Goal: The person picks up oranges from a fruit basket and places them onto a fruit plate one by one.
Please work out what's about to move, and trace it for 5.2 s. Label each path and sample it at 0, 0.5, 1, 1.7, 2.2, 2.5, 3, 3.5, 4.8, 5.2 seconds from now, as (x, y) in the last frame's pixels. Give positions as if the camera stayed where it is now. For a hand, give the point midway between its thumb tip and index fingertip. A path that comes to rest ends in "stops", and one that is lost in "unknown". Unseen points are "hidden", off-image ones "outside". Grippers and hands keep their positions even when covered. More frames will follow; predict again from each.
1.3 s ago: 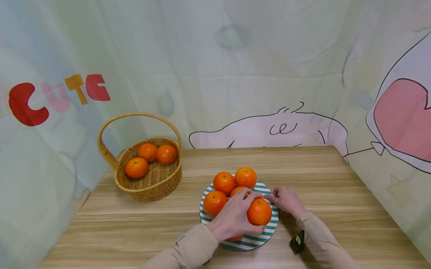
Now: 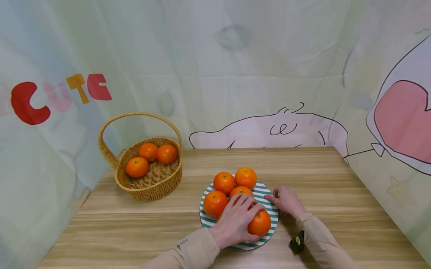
orange: (137, 167) (137, 167) (137, 167) (137, 167) (139, 167) (139, 167) (139, 166) (140, 171) (171, 153) (184, 154)
left hand: (254, 221) (254, 220) (215, 175) (138, 149) (137, 156) (138, 158) (138, 161) (138, 167) (167, 150) (180, 151)

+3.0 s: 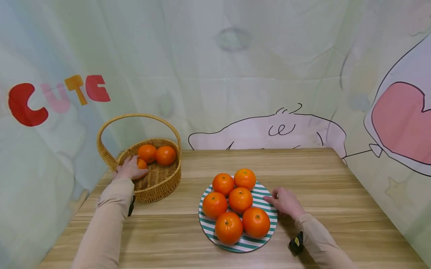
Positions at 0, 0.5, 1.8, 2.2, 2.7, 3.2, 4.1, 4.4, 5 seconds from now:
orange: (137, 167) (138, 173) (170, 154) (182, 155) (189, 156) stops
left hand: (137, 163) (136, 169) (166, 151) (179, 152) (185, 154) (187, 154) (188, 155) (187, 155) (187, 151)

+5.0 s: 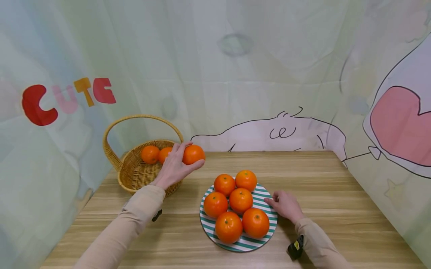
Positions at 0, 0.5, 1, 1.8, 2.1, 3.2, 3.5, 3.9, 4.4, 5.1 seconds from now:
orange: (194, 156) (196, 159) (204, 165) (217, 172) (223, 174) (261, 187) (267, 193) (268, 196) (267, 200) (264, 200)
left hand: (190, 151) (194, 154) (202, 163) (216, 170) (220, 173) (256, 186) (261, 191) (263, 195) (264, 199) (259, 188)

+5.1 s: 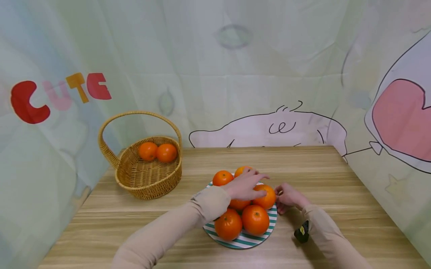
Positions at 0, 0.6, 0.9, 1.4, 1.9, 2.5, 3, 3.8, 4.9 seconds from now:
orange: (166, 152) (166, 152) (166, 152) (166, 152) (168, 153) (167, 155) (164, 161) (159, 169) (165, 156)
left hand: (258, 184) (171, 156) (158, 154) (164, 154) stops

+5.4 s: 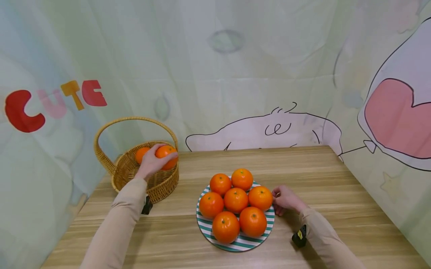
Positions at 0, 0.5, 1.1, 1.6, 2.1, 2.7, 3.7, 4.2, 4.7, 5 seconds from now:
orange: (166, 157) (171, 152) (177, 150) (181, 148) (185, 147) (191, 147) (199, 148) (201, 149) stops
left hand: (165, 150) (170, 144) (176, 144) (180, 143) (185, 142) (191, 142) (198, 143) (200, 143) (204, 142) (203, 140)

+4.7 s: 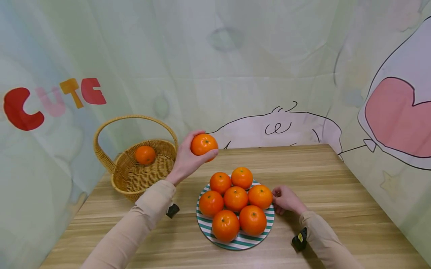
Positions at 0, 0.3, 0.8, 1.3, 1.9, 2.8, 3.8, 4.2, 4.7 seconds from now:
left hand: (204, 141) (203, 138) (202, 142) (202, 146) (203, 146) (199, 144) (198, 143) (195, 141) (193, 144)

